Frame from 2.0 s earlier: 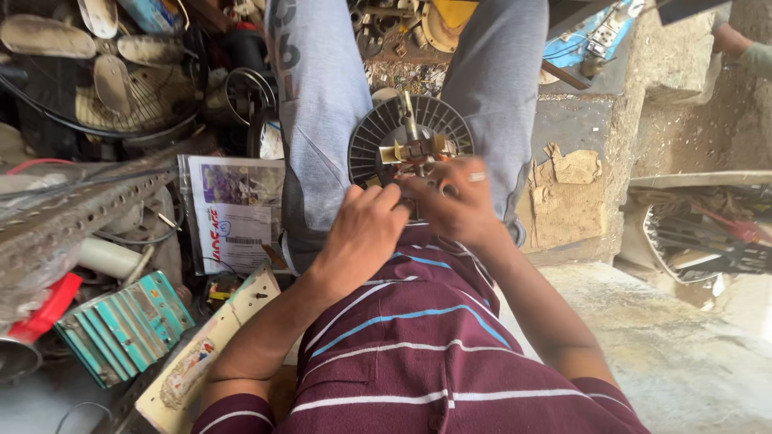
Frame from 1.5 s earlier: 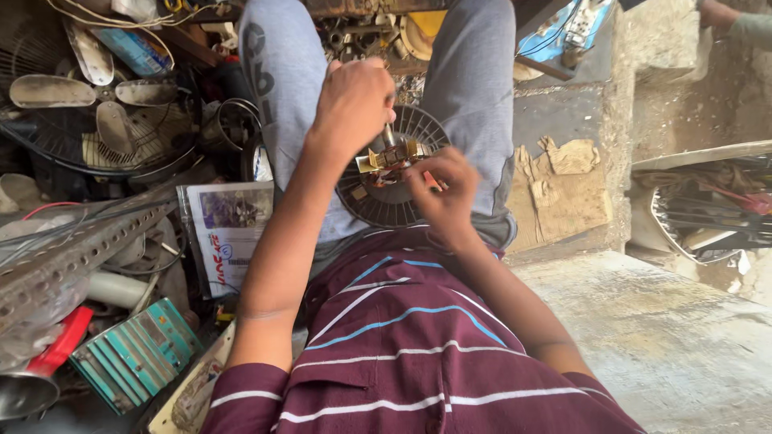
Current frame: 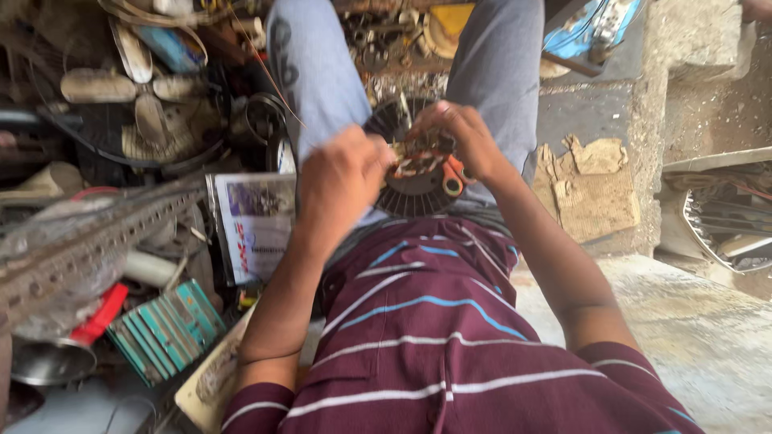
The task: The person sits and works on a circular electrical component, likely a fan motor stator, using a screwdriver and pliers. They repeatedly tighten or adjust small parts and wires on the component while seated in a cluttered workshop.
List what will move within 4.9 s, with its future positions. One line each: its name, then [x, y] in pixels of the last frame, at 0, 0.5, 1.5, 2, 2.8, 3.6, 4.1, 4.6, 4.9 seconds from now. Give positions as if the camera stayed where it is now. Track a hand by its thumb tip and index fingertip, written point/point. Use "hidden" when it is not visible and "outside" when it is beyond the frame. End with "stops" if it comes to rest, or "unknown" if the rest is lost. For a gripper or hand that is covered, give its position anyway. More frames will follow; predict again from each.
fan motor stator with round black grille: [416, 157] [435, 154] [436, 158] [417, 158] [439, 157] [416, 162] stops
left hand: [385, 158]/[382, 160] [423, 146]/[418, 150] [423, 146]/[421, 146] [388, 152]/[376, 156] [429, 158]/[425, 162] [408, 221]/[405, 218] [429, 117]/[417, 112] [432, 124]/[422, 106] [433, 86]/[413, 74]
right hand: [438, 109]/[418, 129] [423, 175]/[430, 169] [423, 179]/[428, 174] [433, 100]/[417, 125] [425, 187]/[427, 176] [424, 191]/[421, 188] [419, 171]/[425, 167] [428, 174]/[432, 173] [434, 165]/[436, 169]

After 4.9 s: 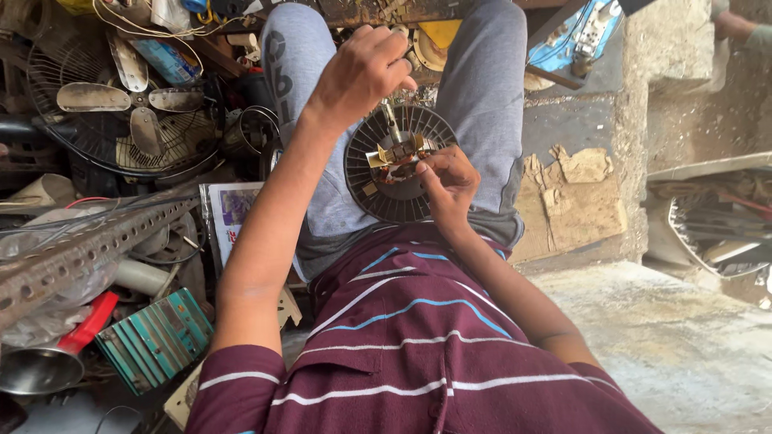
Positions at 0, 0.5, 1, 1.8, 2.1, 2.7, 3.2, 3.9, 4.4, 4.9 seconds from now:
thin copper wire: hidden hidden hidden [278, 153] [289, 152] [292, 155] [293, 161] [396, 198] hidden hidden
left hand: [418, 86]/[398, 74] [416, 72]/[399, 69] [356, 119]/[338, 120] [379, 235]/[372, 220] [389, 224]/[384, 204] [366, 215]/[358, 190] [379, 227]/[370, 192] [403, 248]/[403, 251] [395, 181]/[372, 196] [390, 173]/[388, 173]
right hand: [421, 164]/[423, 168] [415, 165]/[421, 170] [428, 109]/[400, 139] [417, 145]/[393, 141] [423, 140]/[396, 132] [417, 135]/[385, 131] [418, 138]/[384, 123] [419, 148]/[415, 131] [409, 160]/[408, 140] [403, 161]/[405, 136]

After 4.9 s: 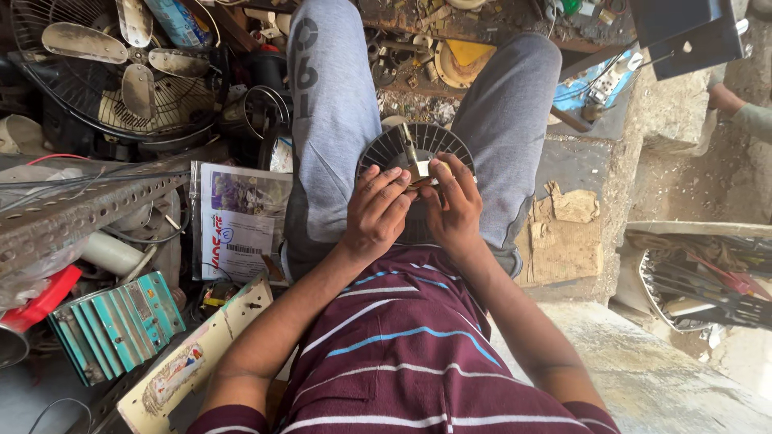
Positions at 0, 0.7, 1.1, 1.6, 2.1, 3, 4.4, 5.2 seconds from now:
fan motor stator with round black grille: [416, 176] [415, 166] [417, 163] [419, 180] [419, 179] [421, 182] [433, 186] [422, 184]
left hand: [411, 193]/[409, 192] [407, 191]/[411, 187] [419, 188]/[421, 188] [413, 195]/[406, 193] [396, 240]/[388, 211] [390, 221]/[380, 218] [444, 151]/[433, 154] [411, 234]/[403, 229]
right hand: [426, 183]/[435, 159] [422, 182]/[434, 157] [429, 177]/[443, 154] [426, 192]/[440, 165] [425, 222]/[409, 204] [411, 217]/[415, 204] [429, 196]/[432, 195] [455, 146]/[438, 150]

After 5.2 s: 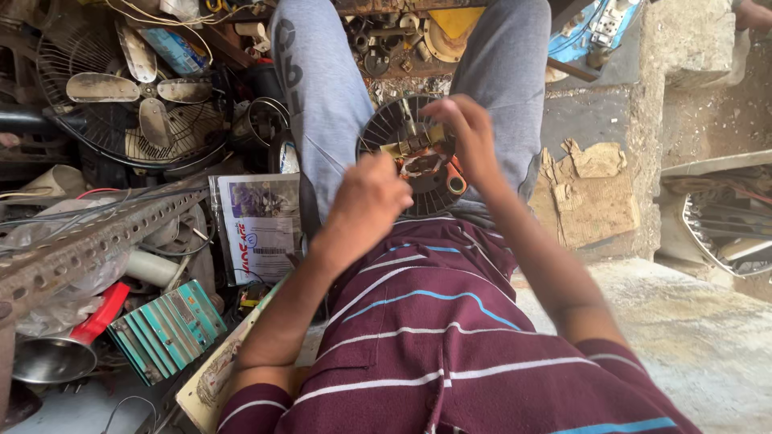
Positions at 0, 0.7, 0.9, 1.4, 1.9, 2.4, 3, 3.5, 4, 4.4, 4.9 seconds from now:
left hand: [411, 204]/[402, 200] [394, 97]/[384, 93] [387, 165]/[378, 166] [405, 194]/[396, 198] [404, 194]/[396, 198] [405, 190]/[393, 199] [403, 191]/[390, 197] [402, 192]/[394, 194] [399, 197]/[395, 197] [401, 209]/[396, 209] [417, 107]/[404, 107]
right hand: [440, 111]/[426, 119] [449, 119]/[429, 131] [440, 99]/[414, 137] [415, 194]/[410, 178] [411, 188]/[401, 173] [443, 368]/[399, 350] [376, 287]/[373, 275] [408, 187]/[393, 175] [404, 182]/[394, 172] [413, 189]/[395, 175] [424, 161]/[430, 167]

